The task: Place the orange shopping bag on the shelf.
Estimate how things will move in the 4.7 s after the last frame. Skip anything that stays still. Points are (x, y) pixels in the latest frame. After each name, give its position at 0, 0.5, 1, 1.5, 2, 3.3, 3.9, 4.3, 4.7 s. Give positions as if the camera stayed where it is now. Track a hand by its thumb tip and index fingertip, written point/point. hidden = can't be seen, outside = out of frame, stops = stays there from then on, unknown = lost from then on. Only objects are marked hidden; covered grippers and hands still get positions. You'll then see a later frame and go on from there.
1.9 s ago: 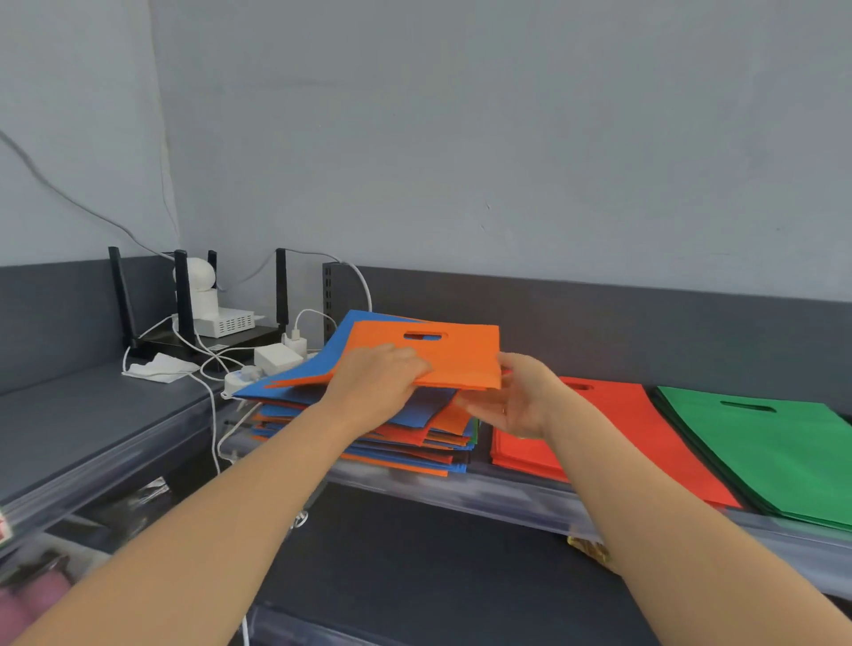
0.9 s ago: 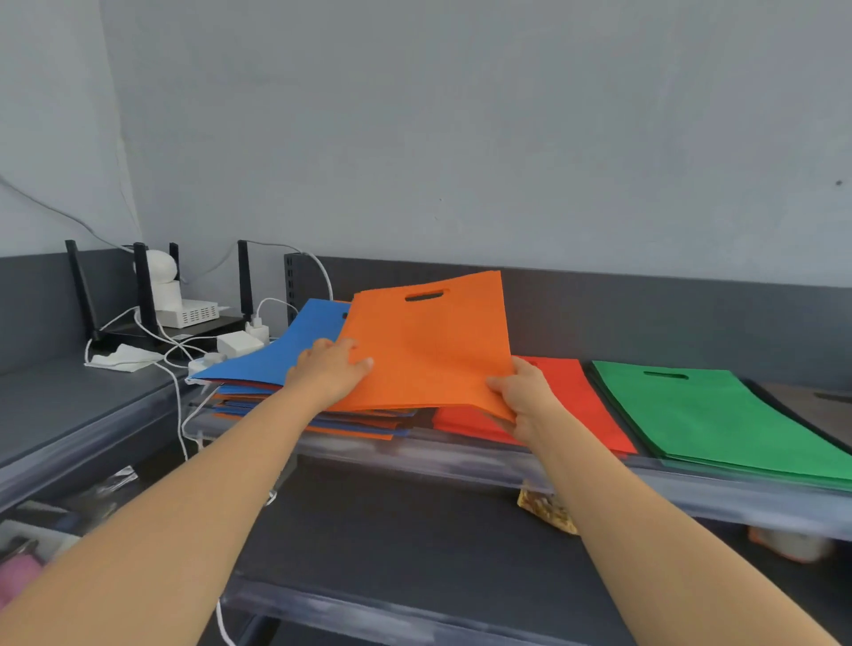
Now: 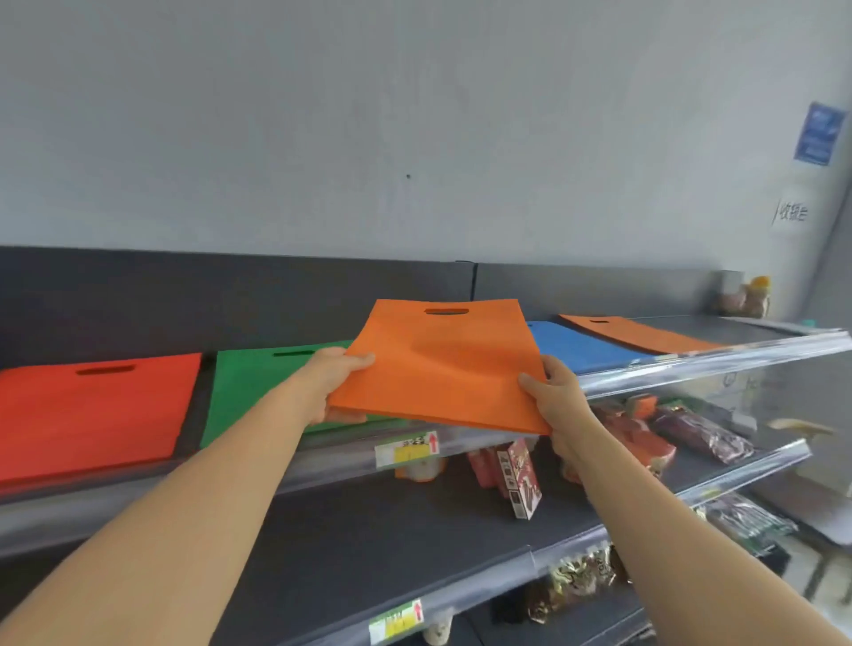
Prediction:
orange shopping bag: (443, 362) (568, 326) (646, 301) (615, 307) (600, 339) (591, 347) (606, 338) (606, 338) hidden
left hand: (377, 356)/(373, 361) (526, 314)/(529, 307) (634, 298)/(631, 291) (632, 299)/(628, 291) (639, 327)/(622, 315) (638, 344)/(625, 336) (642, 321)/(629, 318) (561, 335)/(549, 329) (386, 386)/(369, 390)
right hand: (521, 373)/(519, 360) (638, 333)/(636, 337) (746, 338)/(736, 328) (712, 328)/(713, 329) (715, 326)/(701, 328) (702, 340)/(706, 342) (652, 322)/(637, 317) (577, 330)/(560, 318) (417, 367)/(396, 356)

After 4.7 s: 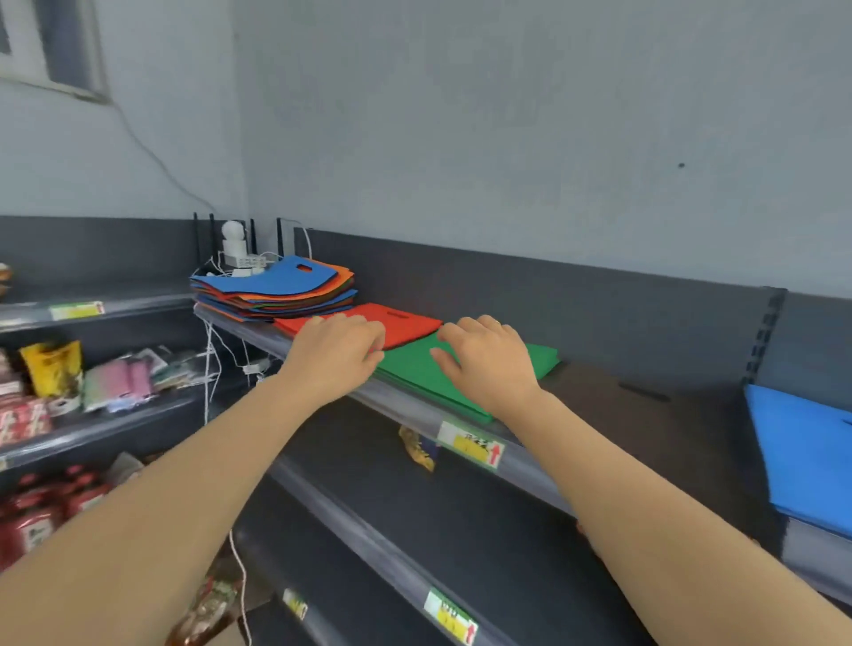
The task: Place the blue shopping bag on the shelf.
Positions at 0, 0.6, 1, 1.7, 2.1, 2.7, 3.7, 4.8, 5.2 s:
blue shopping bag: (273, 277) (273, 277) (273, 277) (274, 276) (278, 271) (273, 271) (275, 280) (510, 334) (613, 338)
left hand: (385, 342)/(382, 342) (200, 295)/(201, 299) (202, 280)/(212, 275) (225, 294)/(243, 287) (245, 271)/(237, 279) (239, 282)/(247, 283) (258, 280)/(267, 285) (459, 330)/(472, 318) (555, 321)/(570, 323)
right hand: (434, 344)/(442, 334) (251, 304)/(252, 299) (233, 281)/(239, 276) (231, 293)/(238, 285) (234, 283)/(257, 272) (249, 280)/(249, 280) (276, 287)/(283, 280) (550, 363)/(556, 360) (692, 371)/(697, 371)

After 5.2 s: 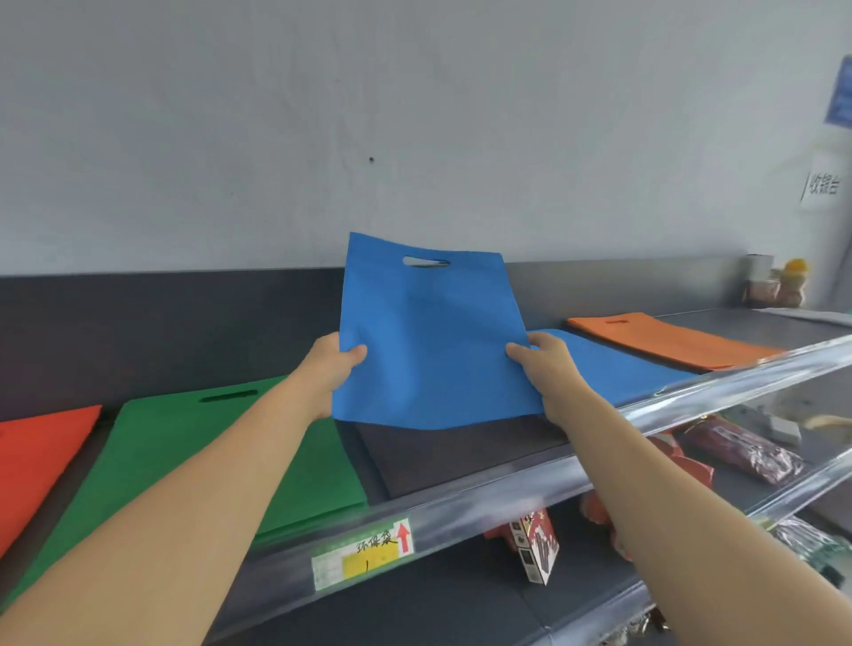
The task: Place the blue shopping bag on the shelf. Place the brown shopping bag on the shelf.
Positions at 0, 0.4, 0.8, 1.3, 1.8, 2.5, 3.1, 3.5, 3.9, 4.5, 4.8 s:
blue shopping bag: (431, 340) (528, 330) (577, 353) (571, 365) (581, 363) stops
left hand: (364, 343)/(375, 338) (496, 336)/(481, 315) (541, 362)/(523, 324) (539, 385)/(517, 359) (569, 363)/(546, 356) (393, 404)/(378, 398) outside unknown
right hand: (506, 345)/(501, 344) (624, 342)/(606, 325) (666, 352)/(651, 343) (657, 368)/(655, 368) (637, 356)/(625, 355) (447, 380)/(430, 366) outside outside unknown

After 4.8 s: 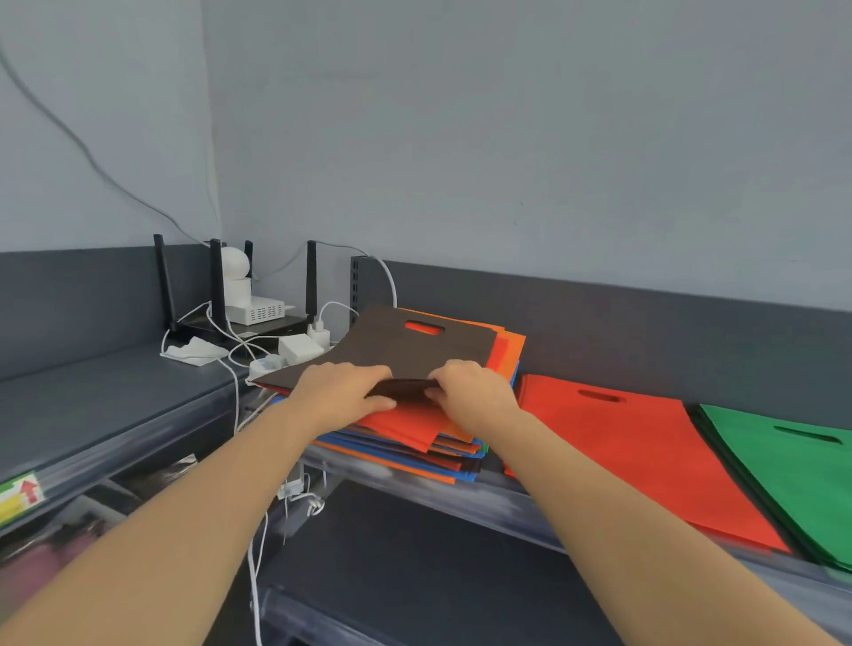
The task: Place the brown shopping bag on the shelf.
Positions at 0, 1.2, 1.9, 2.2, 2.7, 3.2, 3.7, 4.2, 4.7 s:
brown shopping bag: (397, 352) (516, 363) outside outside outside outside outside outside outside
left hand: (395, 392)/(388, 379) (478, 388)/(466, 367) (810, 451)/(757, 442) outside outside outside outside outside outside
right hand: (431, 381)/(433, 381) (602, 416)/(592, 383) outside outside outside outside outside outside outside

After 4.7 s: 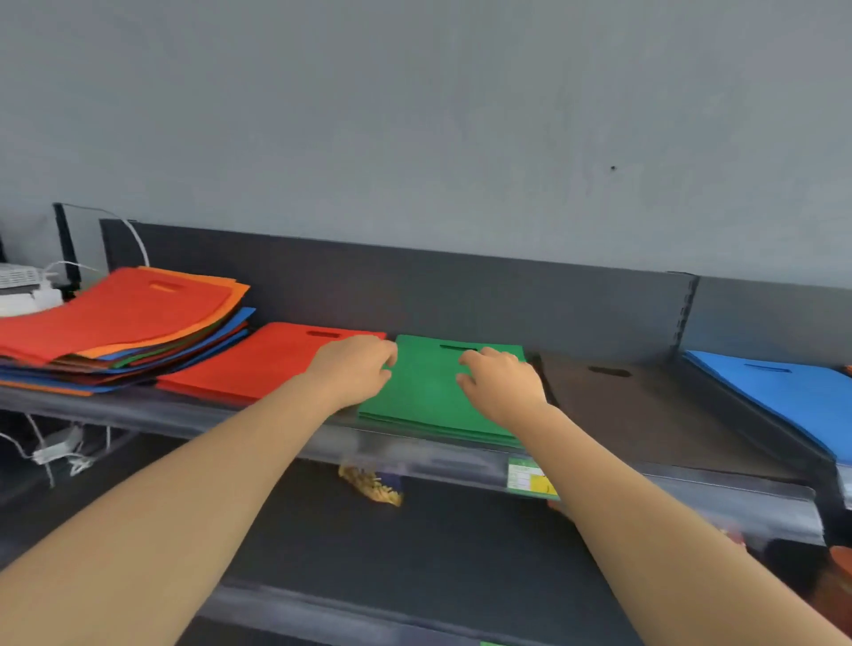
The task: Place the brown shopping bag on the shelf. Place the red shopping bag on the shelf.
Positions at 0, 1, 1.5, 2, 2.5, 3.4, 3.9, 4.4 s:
red shopping bag: (113, 313) (113, 313) (97, 305) (104, 287) (89, 311) (237, 283) (290, 335) (275, 358)
left hand: (388, 363)/(394, 358) (31, 375)/(60, 319) (43, 327)/(50, 331) (53, 286)/(42, 295) (93, 335)/(122, 319) (181, 304)/(181, 291) (214, 329)/(219, 323) (204, 349)/(213, 350)
right hand: (462, 367)/(466, 358) (44, 372)/(55, 322) (68, 324)/(88, 337) (140, 282)/(119, 319) (124, 328)/(129, 336) (280, 328)/(272, 303) (355, 358)/(356, 337) (332, 370)/(344, 364)

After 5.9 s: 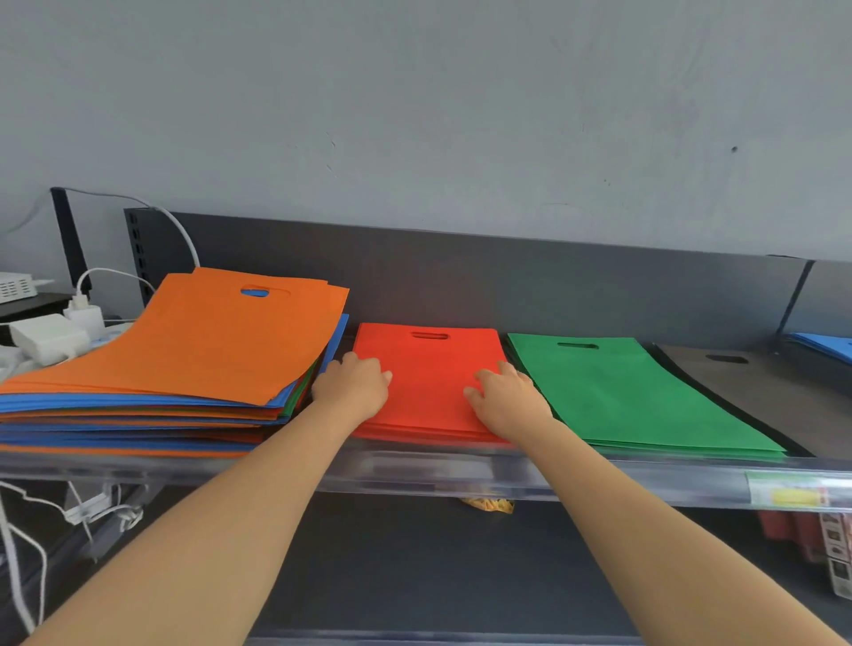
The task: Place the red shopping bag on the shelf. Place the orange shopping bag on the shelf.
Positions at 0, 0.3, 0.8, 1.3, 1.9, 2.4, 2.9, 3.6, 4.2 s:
orange shopping bag: (213, 341) (213, 341) (213, 341) (174, 331) (158, 320) (155, 318) (167, 361) (505, 338) outside
left hand: (384, 364)/(368, 367) (396, 343)/(396, 341) (208, 351)/(220, 342) (115, 396)/(138, 370) (111, 351)/(104, 353) (142, 330)/(135, 335) (165, 363)/(171, 401) (427, 363)/(398, 333) (782, 344)/(764, 344)
right hand: (468, 383)/(481, 380) (420, 368)/(416, 351) (243, 355)/(235, 339) (146, 396)/(173, 377) (244, 348)/(232, 351) (278, 333)/(291, 315) (279, 359)/(278, 369) (591, 393)/(574, 365) outside

